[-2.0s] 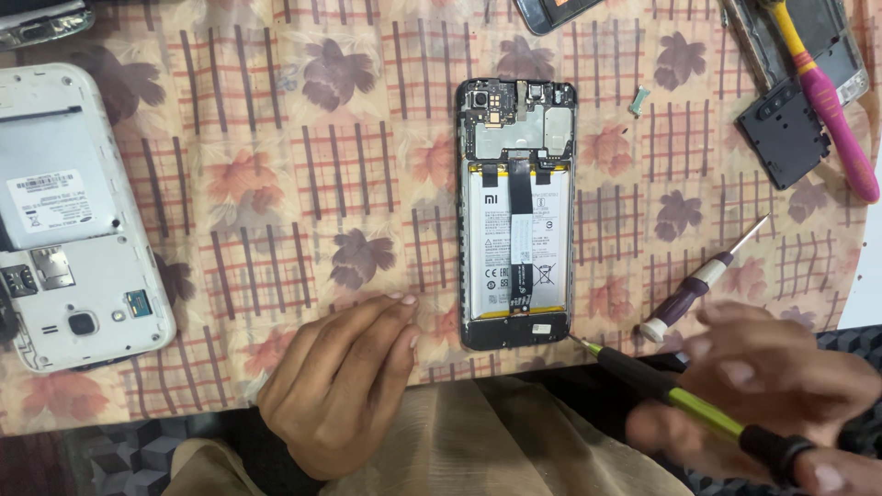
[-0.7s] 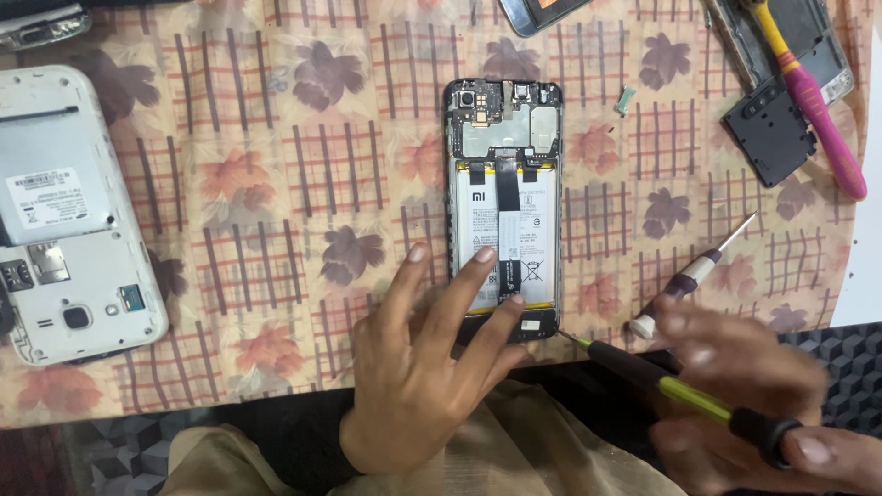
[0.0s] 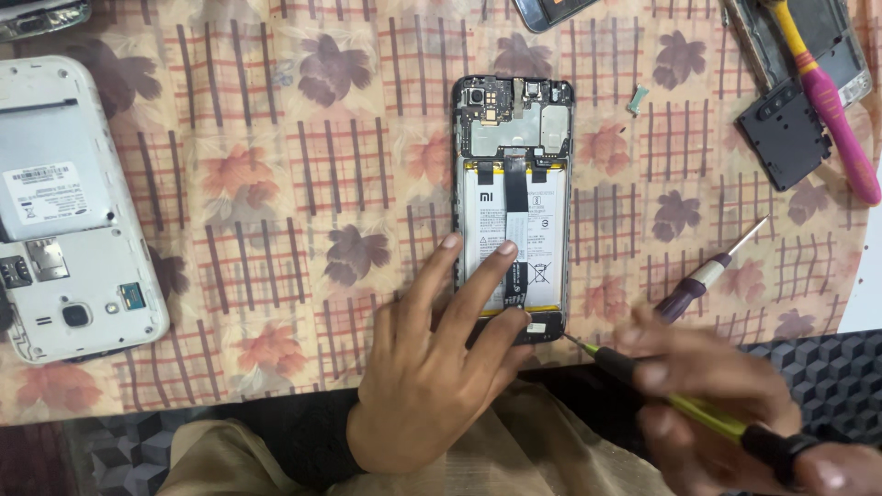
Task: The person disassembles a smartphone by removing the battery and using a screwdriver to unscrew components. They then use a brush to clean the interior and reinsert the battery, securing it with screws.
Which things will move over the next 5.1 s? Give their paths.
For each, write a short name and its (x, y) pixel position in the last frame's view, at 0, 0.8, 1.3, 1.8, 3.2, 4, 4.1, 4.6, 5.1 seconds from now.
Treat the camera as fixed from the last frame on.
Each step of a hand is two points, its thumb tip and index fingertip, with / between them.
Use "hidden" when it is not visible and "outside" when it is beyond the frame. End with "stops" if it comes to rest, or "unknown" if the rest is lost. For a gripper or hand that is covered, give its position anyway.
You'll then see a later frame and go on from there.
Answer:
green and black screwdriver: (678, 400) (717, 395) (649, 386) (646, 382) (632, 373) (605, 391) (625, 394) (744, 381) (750, 388)
left hand: (520, 344)/(505, 319) (519, 352)/(505, 318) (510, 357)/(480, 312) (511, 359)/(480, 318) (515, 349)/(480, 307) (519, 358)/(492, 308) (515, 355)/(496, 308) (549, 329)/(547, 314) (552, 329)/(546, 304)
right hand: (638, 422)/(702, 391) (683, 425)/(790, 426) (744, 411)/(605, 374) (725, 409)/(621, 364) (596, 376)/(652, 351) (588, 404)/(617, 379) (608, 423)/(609, 395) (730, 352)/(763, 384) (744, 358)/(801, 419)

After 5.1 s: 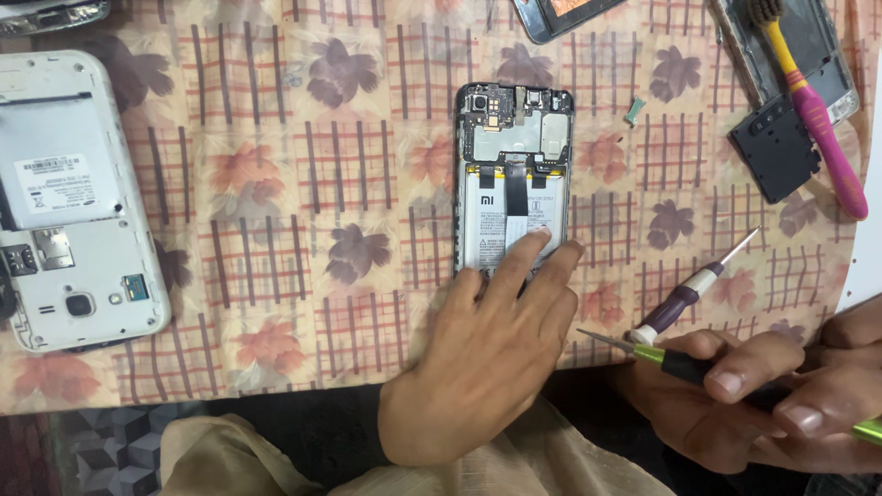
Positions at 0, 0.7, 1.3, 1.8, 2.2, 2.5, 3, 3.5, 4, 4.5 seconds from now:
green and black screwdriver: (737, 386) (737, 389) (691, 408) (699, 407) (707, 416) (736, 430) (779, 409) (738, 342) (812, 263) (720, 306)
small black speaker cover with white sticker: (512, 326) (512, 326) (512, 326) (516, 329) (520, 331) (515, 341) (508, 340) (503, 338) (497, 341) (508, 333)
left hand: (546, 325)/(540, 300) (514, 340)/(536, 303) (491, 360)/(480, 305) (499, 356)/(489, 309) (500, 361)/(491, 336) (500, 381)/(504, 333) (485, 379)/(490, 336) (481, 377)/(488, 338) (482, 400)/(482, 352) (488, 383)/(494, 339)
right hand: (731, 357)/(785, 414) (772, 428)/(823, 398) (658, 391)/(702, 380) (654, 399)/(705, 392) (709, 436)/(735, 425) (748, 435)/(799, 448) (777, 398)/outside (704, 317)/outside (738, 253)/outside (676, 330)/(808, 234)

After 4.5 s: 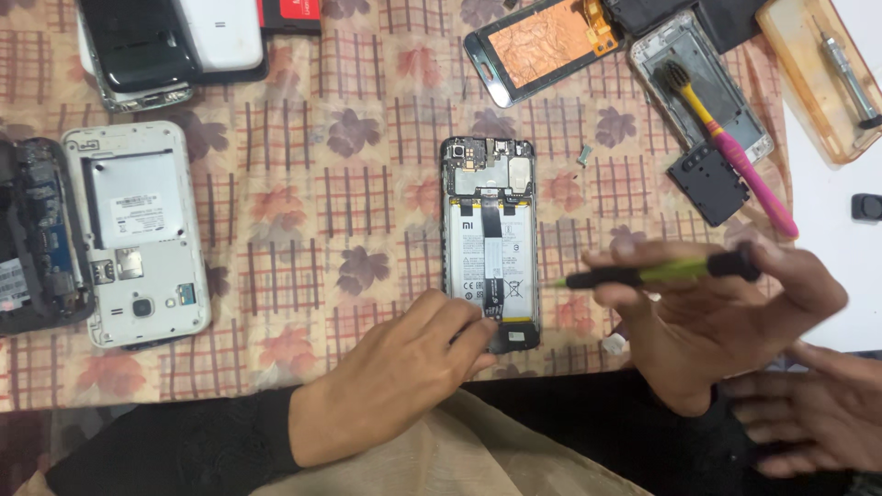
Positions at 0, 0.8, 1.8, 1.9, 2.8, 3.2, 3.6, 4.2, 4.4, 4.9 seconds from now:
green and black screwdriver: (645, 274) (654, 103) (667, 132) (676, 154) (646, 140) (652, 145) (653, 135) (680, 126) (690, 107) (703, 111)
small black speaker cover with white sticker: (504, 338) (394, 259) hidden hidden (380, 277) stops
left hand: (484, 364)/(486, 325) (391, 286)/(387, 219) (490, 337)/(490, 177) (487, 335)/(488, 184) (499, 340)/(488, 238) (465, 197)/(504, 170) (486, 195)/(517, 177) (507, 167)/(522, 148) (530, 203)/(532, 160) (510, 182)/(528, 177)
right hand: (619, 299)/(689, 213) (601, 180)/(653, 109) (640, 147)/(772, 106) (625, 169)/(731, 125) (619, 154)/(727, 112) (631, 145)/(761, 104) (627, 135)/(756, 82) (668, 138)/(725, 85) (697, 116)/(741, 75) (718, 119)/(748, 85)

